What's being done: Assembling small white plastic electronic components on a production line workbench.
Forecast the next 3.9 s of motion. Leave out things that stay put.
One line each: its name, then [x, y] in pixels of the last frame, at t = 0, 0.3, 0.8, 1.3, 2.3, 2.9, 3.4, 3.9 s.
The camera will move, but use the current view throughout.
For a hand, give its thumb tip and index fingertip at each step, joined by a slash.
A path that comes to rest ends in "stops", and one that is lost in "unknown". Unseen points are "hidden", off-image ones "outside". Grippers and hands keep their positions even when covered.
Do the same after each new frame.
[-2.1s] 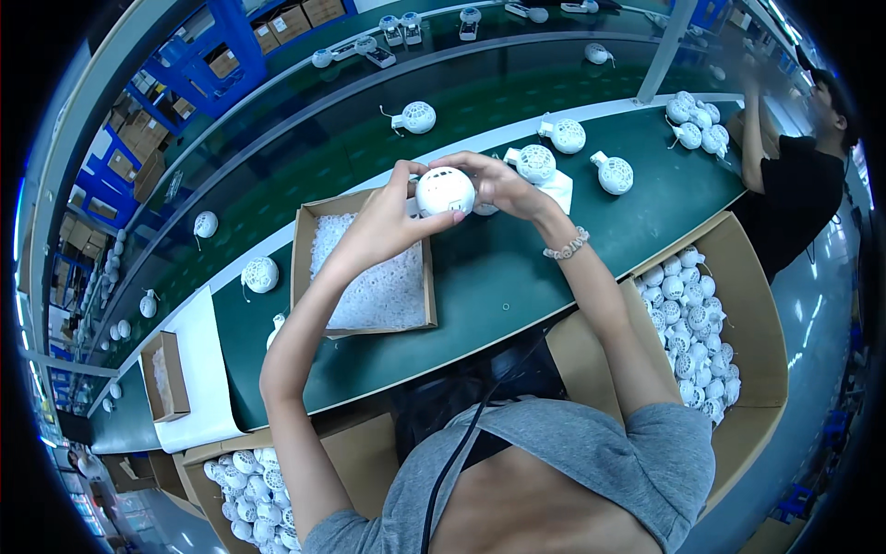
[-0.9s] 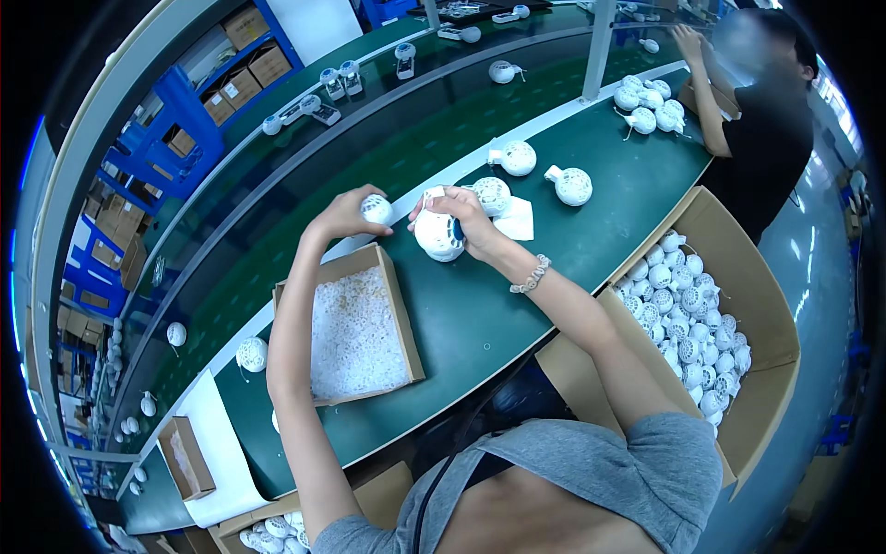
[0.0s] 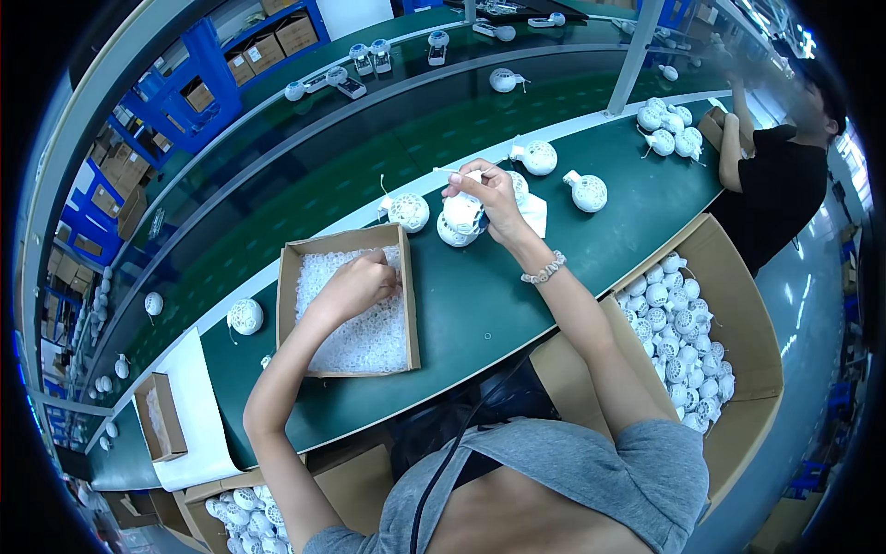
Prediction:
white round mini fan head with wire: [462, 211] [463, 211] [460, 215] [444, 221] [448, 239] [440, 247] [435, 242] [441, 225]
left hand: [391, 292]/[387, 282] [388, 275]/[388, 264] [372, 265]/[372, 266] [400, 213]/[398, 204] [423, 226]/[422, 216] [406, 226]/[411, 214] [402, 222]/[401, 209] [380, 231]/[369, 220]
right hand: [454, 182]/[459, 178] [451, 186]/[457, 180] [442, 193]/[447, 184] [419, 210]/[429, 203] [436, 201]/[418, 209] [426, 201]/[408, 207] [416, 202]/[407, 200] [391, 193]/[402, 204]

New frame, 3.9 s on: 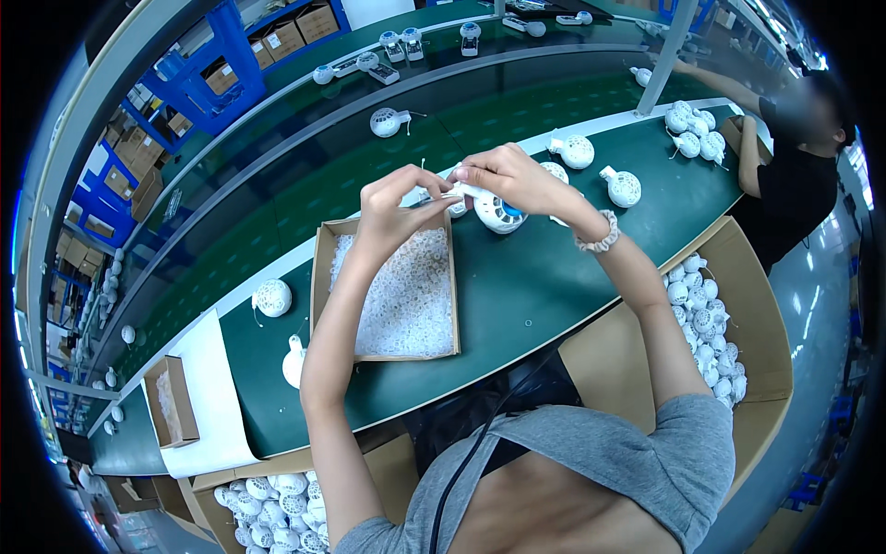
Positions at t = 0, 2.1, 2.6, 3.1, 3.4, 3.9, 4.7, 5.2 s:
white round mini fan head with wire: [500, 208] [388, 126] stops
white round mini fan head with wire: [552, 176] [552, 176] [552, 176] [552, 176] [552, 176] [552, 176] [560, 159] [508, 161]

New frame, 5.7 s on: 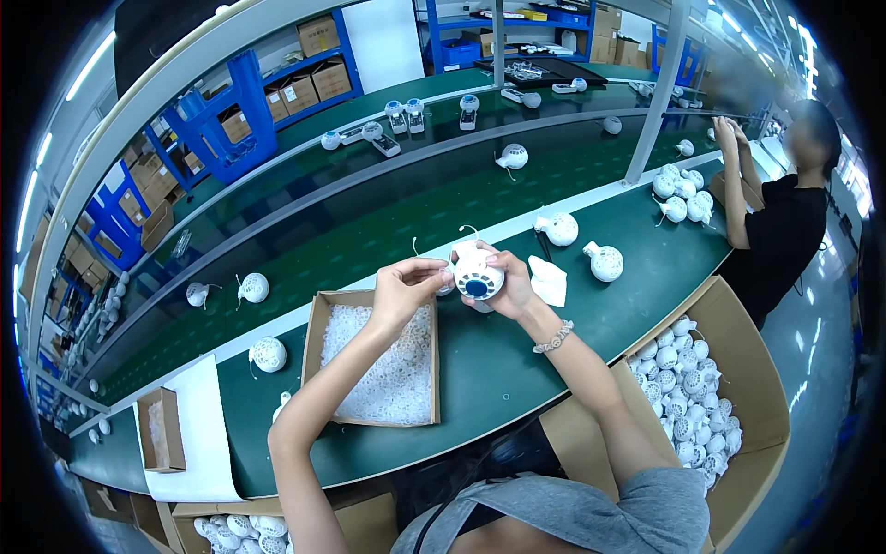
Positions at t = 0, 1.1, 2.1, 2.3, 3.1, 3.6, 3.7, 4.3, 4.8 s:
white round mini fan head with wire: [478, 277] [471, 288] [467, 296] [465, 297] [465, 294] [463, 274] stops
left hand: [448, 278]/[449, 265] [444, 269]/[443, 256] [439, 276]/[439, 265] [434, 276]/[435, 263] [433, 275]/[436, 261] [407, 342]/[406, 340] [408, 344]/[406, 342] [401, 286]/[401, 286] [418, 288]/[422, 278]
right hand: [489, 260]/[465, 245] [470, 267]/[449, 256] [467, 270]/[445, 258] [467, 268]/[443, 258] [467, 267]/[448, 262] [474, 256]/[451, 236] [480, 248]/[449, 232] [451, 281]/[450, 247] [444, 290]/[448, 259]

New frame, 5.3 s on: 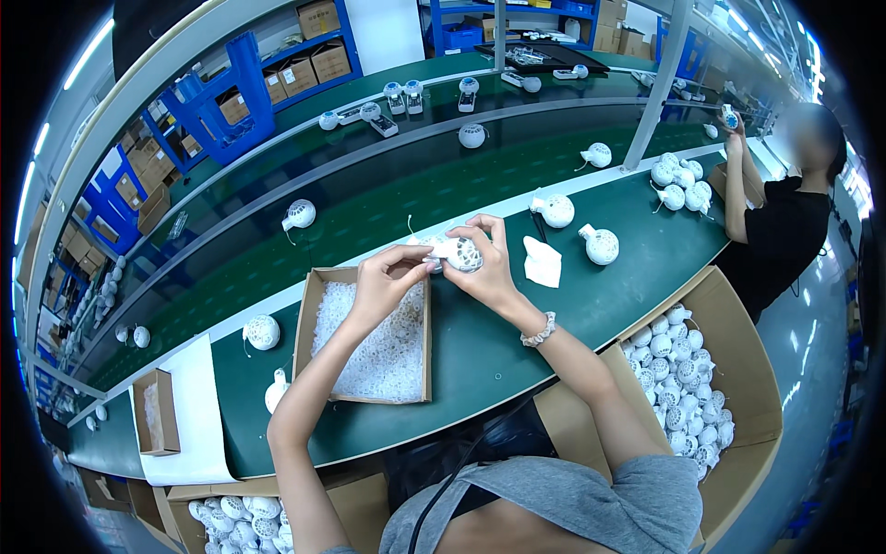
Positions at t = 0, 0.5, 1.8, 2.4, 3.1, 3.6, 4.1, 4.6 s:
white round mini fan head with wire: [465, 253] [478, 256] [482, 252] [650, 237] [426, 307] [373, 308] [349, 304] [440, 161]
left hand: [434, 268]/[434, 257] [435, 273]/[435, 261] [423, 263]/[428, 256] [422, 258]/[422, 249] [412, 263]/[417, 256] [417, 259]/[415, 252] [412, 265]/[411, 263] [342, 247]/[340, 246]
right hand: [447, 262]/[451, 235] [449, 260]/[454, 235] [444, 261]/[458, 235] [440, 266]/[453, 236] [435, 276]/[448, 246] [437, 268]/[447, 243] [438, 276]/[445, 247] [458, 172]/[465, 149]

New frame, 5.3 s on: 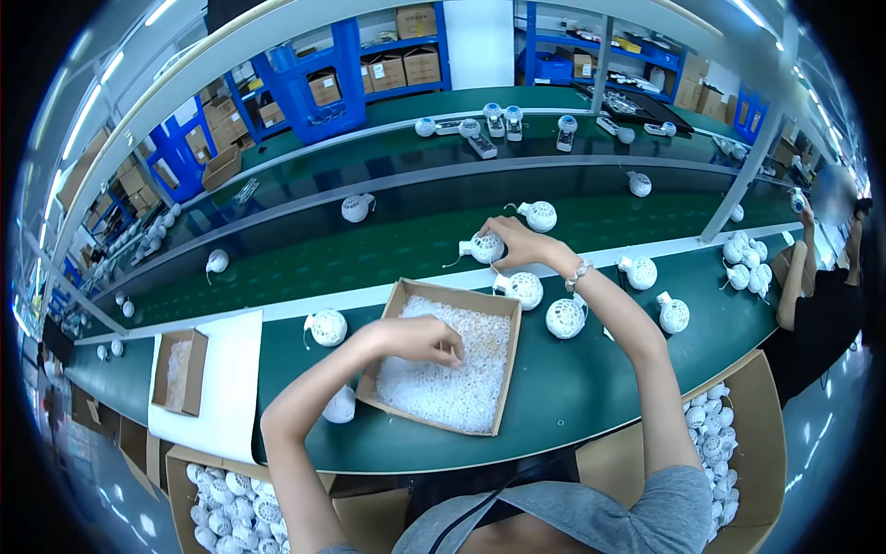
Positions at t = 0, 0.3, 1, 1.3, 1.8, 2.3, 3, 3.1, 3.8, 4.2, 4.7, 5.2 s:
white round mini fan head with wire: [486, 248] [474, 247] [601, 291] [596, 286] [597, 291] [587, 297] [590, 310] [589, 312] [571, 307] [575, 309] [599, 319] [592, 314]
left hand: [452, 366]/[454, 359] [465, 383]/[470, 374] [516, 266]/[519, 254] [509, 280]/[514, 271] [513, 283]/[513, 273] [530, 289]/[529, 279] [529, 284]/[536, 277] [527, 289]/[536, 286] [538, 290]/[540, 282] [547, 288]/[546, 284] [534, 300]/[533, 280] [466, 360]/[468, 352]
right hand: [500, 264]/[484, 236] [490, 256]/[468, 231] [559, 289]/[565, 261] [558, 290]/[564, 259] [557, 293]/[563, 263] [546, 302]/[555, 271] [535, 321]/[556, 278] [534, 327]/[549, 283] [544, 311]/[567, 278] [546, 315]/[561, 277] [573, 297]/[556, 271] [567, 289]/[546, 273]

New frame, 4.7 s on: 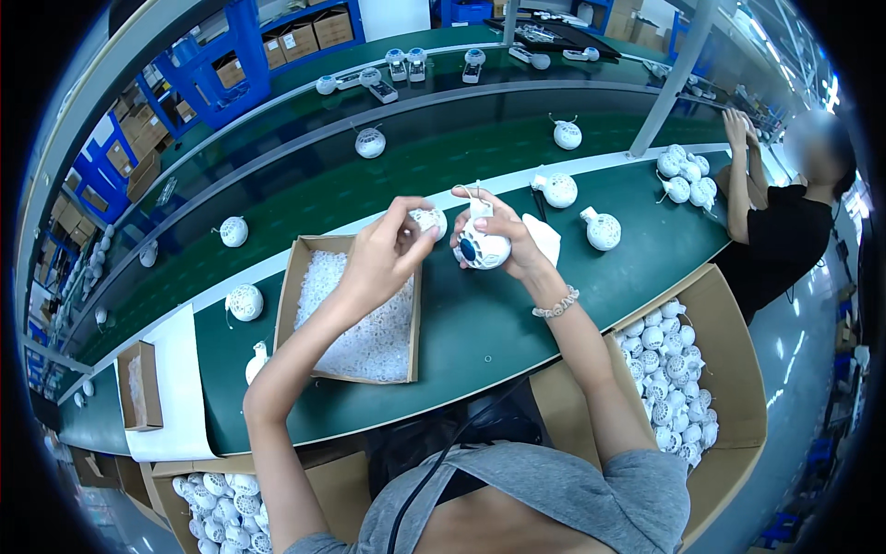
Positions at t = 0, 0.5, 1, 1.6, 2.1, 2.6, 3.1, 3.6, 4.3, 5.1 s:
white round mini fan head with wire: [483, 244] [476, 239] [483, 241] [486, 246] [480, 254] [470, 250] [477, 265] [472, 265] [492, 135] [463, 150]
white round mini fan head with wire: [566, 134] [566, 134] [566, 134] [566, 134] [566, 134] [566, 134] [566, 134] [566, 134] [394, 173] [451, 206]
left hand: [431, 235]/[428, 214] [385, 310]/[387, 301] [384, 305]/[389, 298] [445, 227]/[444, 220] [432, 220]/[430, 212] [445, 226]/[447, 215] [437, 247]/[437, 246] [437, 242]/[416, 226] [397, 198]/[394, 169] [422, 227]/[403, 190]
right hand: [477, 225]/[458, 201] [474, 218]/[453, 205] [488, 210]/[461, 190] [494, 221]/[464, 194] [483, 237]/[452, 208] [462, 220]/[456, 223] [458, 236]/[453, 240] [453, 246]/[458, 243] [473, 130]/[471, 121] [436, 188]/[429, 177]

